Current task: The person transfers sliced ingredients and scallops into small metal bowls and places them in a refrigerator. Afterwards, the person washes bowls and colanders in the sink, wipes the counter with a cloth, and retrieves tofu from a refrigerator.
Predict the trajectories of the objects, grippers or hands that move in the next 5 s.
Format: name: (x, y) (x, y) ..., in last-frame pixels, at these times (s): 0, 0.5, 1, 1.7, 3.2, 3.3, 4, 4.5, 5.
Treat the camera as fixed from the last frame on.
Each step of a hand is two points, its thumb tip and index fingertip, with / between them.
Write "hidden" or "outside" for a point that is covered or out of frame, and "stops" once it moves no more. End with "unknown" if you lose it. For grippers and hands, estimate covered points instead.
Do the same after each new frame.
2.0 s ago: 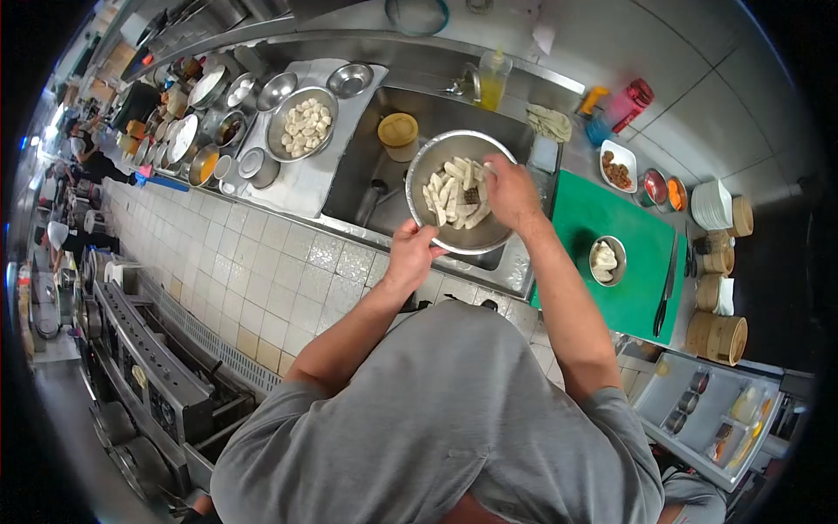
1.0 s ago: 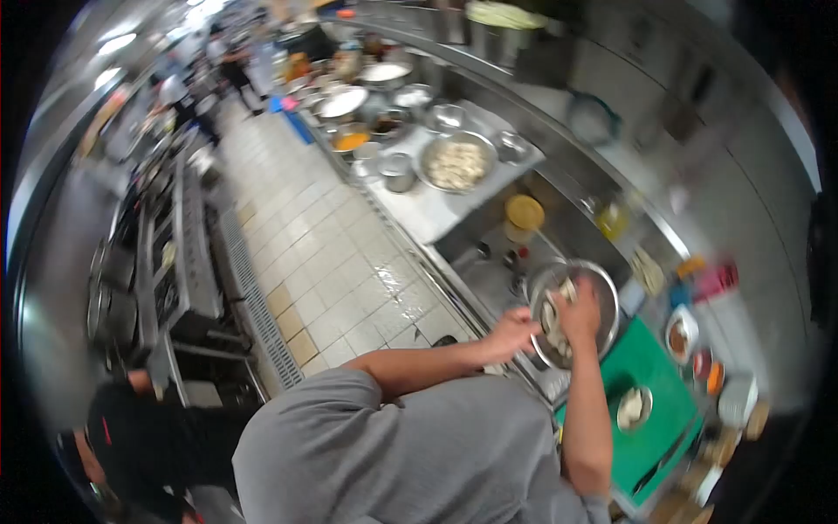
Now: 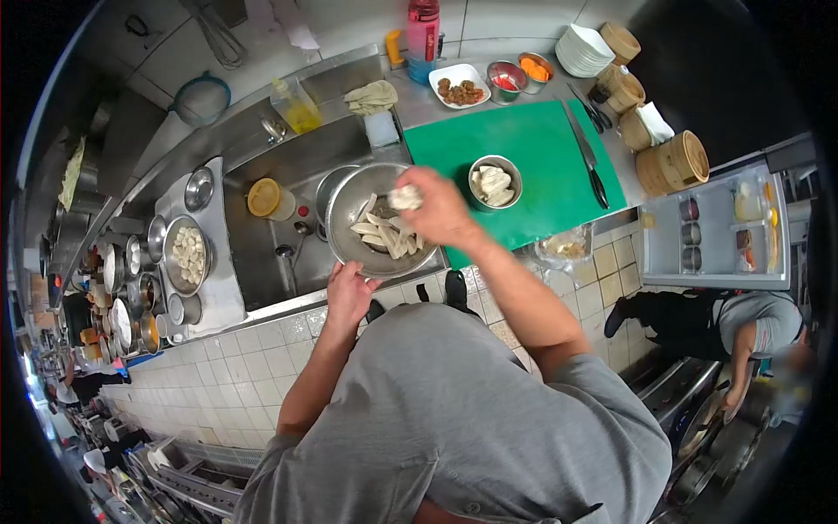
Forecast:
steel colander for white slices: (384, 220) (358, 223) (326, 237) (327, 232) (326, 238) (331, 238) (375, 225) (373, 226) (365, 225)
handful of white slices: (405, 198) (490, 172) (494, 175) (490, 180) hidden hidden (494, 185) hidden hidden
handful of white slices: hidden hidden hidden hidden hidden hidden (376, 223) (490, 179) (490, 181)
left hand: (359, 264)/(358, 250) (340, 270)/(339, 257) (315, 284)/(312, 273) (315, 280)/(311, 266) (315, 289)/(315, 274) (317, 285)/(314, 273) (354, 270)/(353, 255) (353, 272)/(351, 259) (344, 274)/(341, 258)
right hand: (406, 209)/(402, 189) (498, 190)/(484, 172) (508, 166)/(500, 143) (501, 200)/(494, 178) (477, 188)/(468, 184) (448, 186)/(442, 177) (389, 228)/(379, 213) (489, 192)/(495, 170) (489, 190)/(484, 169)

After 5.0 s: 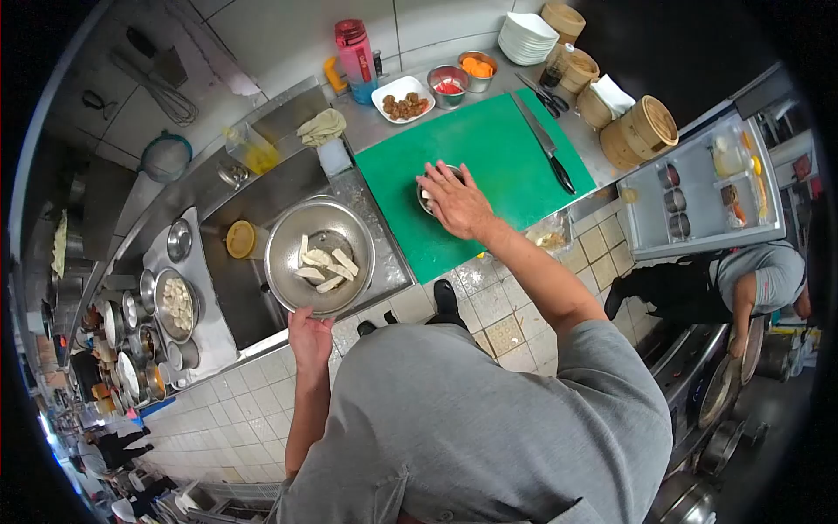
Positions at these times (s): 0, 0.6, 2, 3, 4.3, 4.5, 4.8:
steel colander for white slices: (319, 257) (332, 249) (330, 255) (334, 255) (299, 260) (310, 246) (318, 228)
handful of white slices: (326, 266) (311, 263) (306, 271) (300, 265) (302, 248) (385, 235) (496, 174)
left hand: (307, 306)/(303, 292) (311, 307)/(308, 295) (308, 313)/(307, 300) (311, 312)/(312, 303) (283, 290)/(282, 290) (299, 273)/(296, 270) (360, 236)/(343, 217)
right hand: (434, 202)/(426, 181) (341, 268)/(334, 247) (328, 261)/(318, 251) (302, 281)/(310, 264) (302, 258)/(302, 244) (378, 247)/(376, 225) (489, 183)/(490, 172)

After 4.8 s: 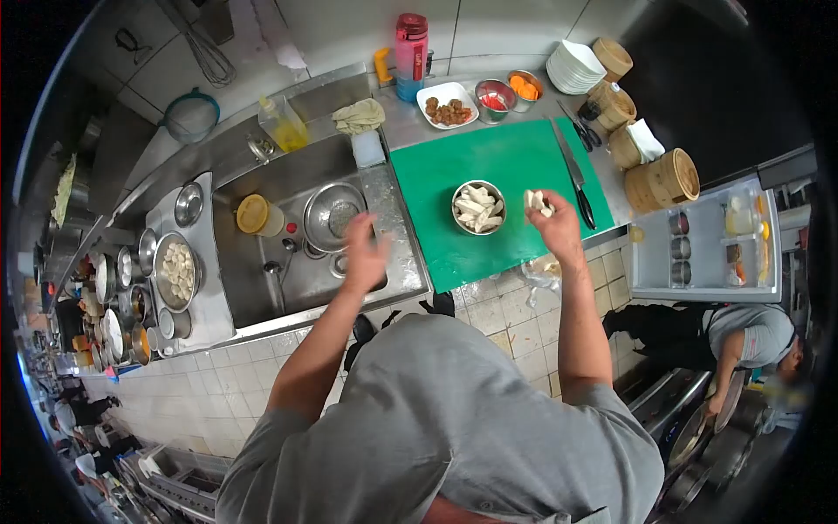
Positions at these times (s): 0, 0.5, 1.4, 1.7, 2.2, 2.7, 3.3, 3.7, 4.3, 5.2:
small metal bowl of white slices: (478, 208) (478, 208) (478, 208) (478, 208) (478, 208) (480, 210) (484, 213) (500, 216) (669, 259) hidden
refrigerator door with shelves: (704, 242) (704, 242) (704, 242) (704, 242) (704, 242) (704, 242) (704, 242) (704, 242) (741, 251) (758, 239)
handful of white slices: (537, 203) (483, 191) hidden hidden (493, 206) (497, 207) (509, 216) (527, 215) (690, 258) hidden
left hand: (390, 237)/(376, 215) (487, 240)/(489, 208) (477, 228)/(475, 219) (473, 229)/(470, 222) (496, 216)/(489, 176) (505, 225)/(507, 196) (507, 217)/(518, 199) (534, 231)/(533, 200) (689, 276)/(694, 253) (710, 152)/(703, 136)
right hand: (530, 211)/(532, 199) (488, 200)/(484, 185) (468, 200)/(463, 189) (472, 211)/(463, 183) (518, 193)/(507, 172) (506, 221)/(506, 210) (612, 257)/(610, 249) (760, 275)/(759, 271) (783, 271)/(785, 275) (780, 270)/(786, 268)

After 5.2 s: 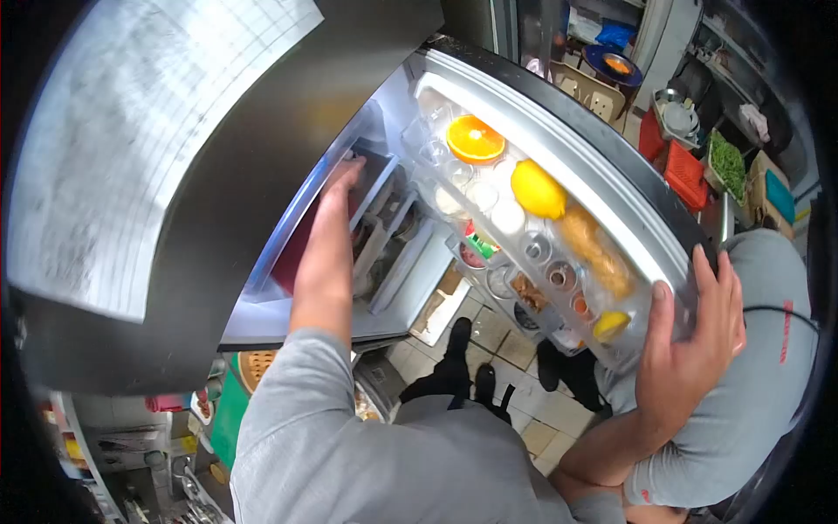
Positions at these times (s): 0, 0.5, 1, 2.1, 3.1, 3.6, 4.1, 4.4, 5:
deep metal cup: outside outside outside outside outside outside outside (228, 516) (236, 479)
refrigerator door with shelves: (550, 223) (541, 182) (543, 224) hidden hidden (442, 350) stops
left hand: (366, 161)/(345, 151) (360, 127)/(346, 108) (351, 158)/(327, 151) outside outside outside outside outside outside/(211, 523)
right hand: (668, 293)/(703, 252) (668, 255)/(700, 227) (667, 265)/(700, 233) outside outside outside outside outside (244, 503)/(232, 495)

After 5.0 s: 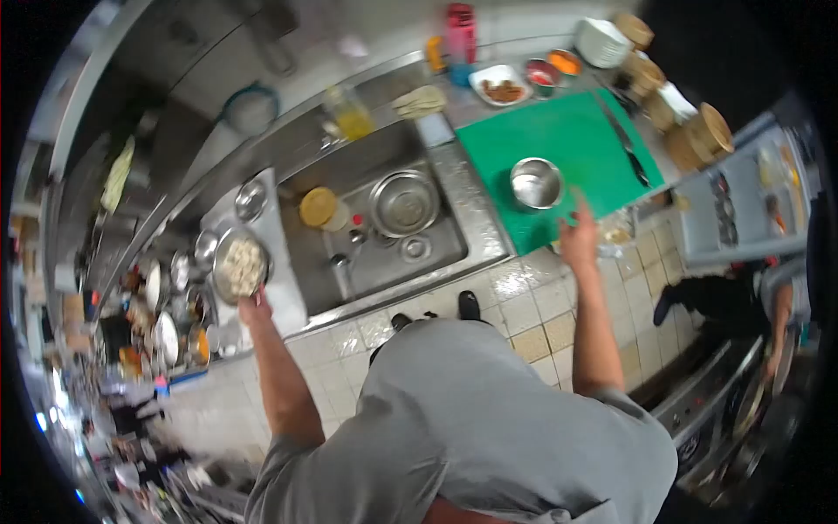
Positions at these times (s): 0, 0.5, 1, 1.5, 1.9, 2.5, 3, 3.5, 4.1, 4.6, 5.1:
steel colander of scallops: (241, 266) (312, 239) (344, 253) (431, 219) (447, 208) (449, 178) (433, 192) (432, 207) (449, 195) (454, 185) (433, 192)
handful of scallops: hidden hidden hidden hidden (433, 206) (542, 150) (532, 186) (532, 186) (532, 186) (532, 186) hidden
handful of scallops: hidden hidden hidden hidden hidden hidden hidden hidden (424, 183) (538, 153) (529, 178)
left hand: (238, 289)/(240, 283) (300, 283)/(299, 268) (326, 284)/(328, 270) (407, 256)/(408, 244) (426, 243)/(428, 232) (423, 213)/(426, 203) (408, 228)/(410, 216) (405, 241)/(406, 228) (419, 229)/(418, 219) (429, 222)/(429, 213) (408, 231)/(407, 219)
right hand: (563, 219)/(574, 192) (343, 270)/(318, 241) (347, 266)/(328, 241) (430, 220)/(410, 207) (449, 215)/(435, 211) (539, 159)/(534, 147) (532, 172)/(523, 158) (426, 237)/(398, 218) (437, 193)/(421, 178) (534, 160)/(534, 137) (530, 180)/(524, 162)

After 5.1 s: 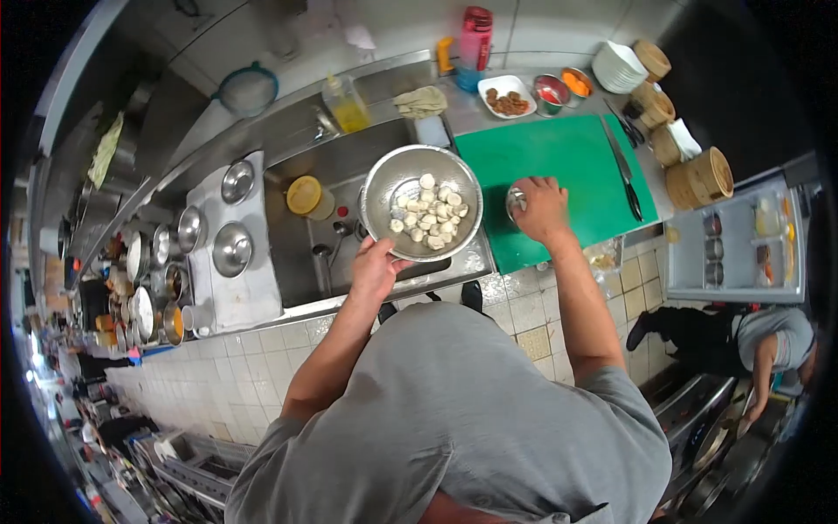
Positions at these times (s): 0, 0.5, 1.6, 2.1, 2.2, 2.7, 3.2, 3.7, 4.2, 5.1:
steel colander of scallops: (420, 203) (382, 214) (345, 174) (344, 215) (342, 225) (354, 234) (326, 208) (288, 258) (276, 283) (268, 289)
left hand: (389, 241)/(391, 228) (361, 247)/(363, 238) (353, 193)/(346, 207) (334, 252)/(336, 248) (332, 261)/(334, 255) (354, 265)/(358, 255) (318, 248)/(316, 236) (289, 297)/(290, 290) (276, 324)/(276, 311) (270, 335)/(267, 321)
right hand: (522, 205)/(518, 185) (385, 248)/(383, 211) (360, 173)/(339, 184) (349, 256)/(335, 223) (355, 262)/(342, 228) (348, 264)/(346, 238) (323, 212)/(311, 192) (417, 271)/(414, 270) (389, 252)/(394, 249) (327, 155)/(332, 144)

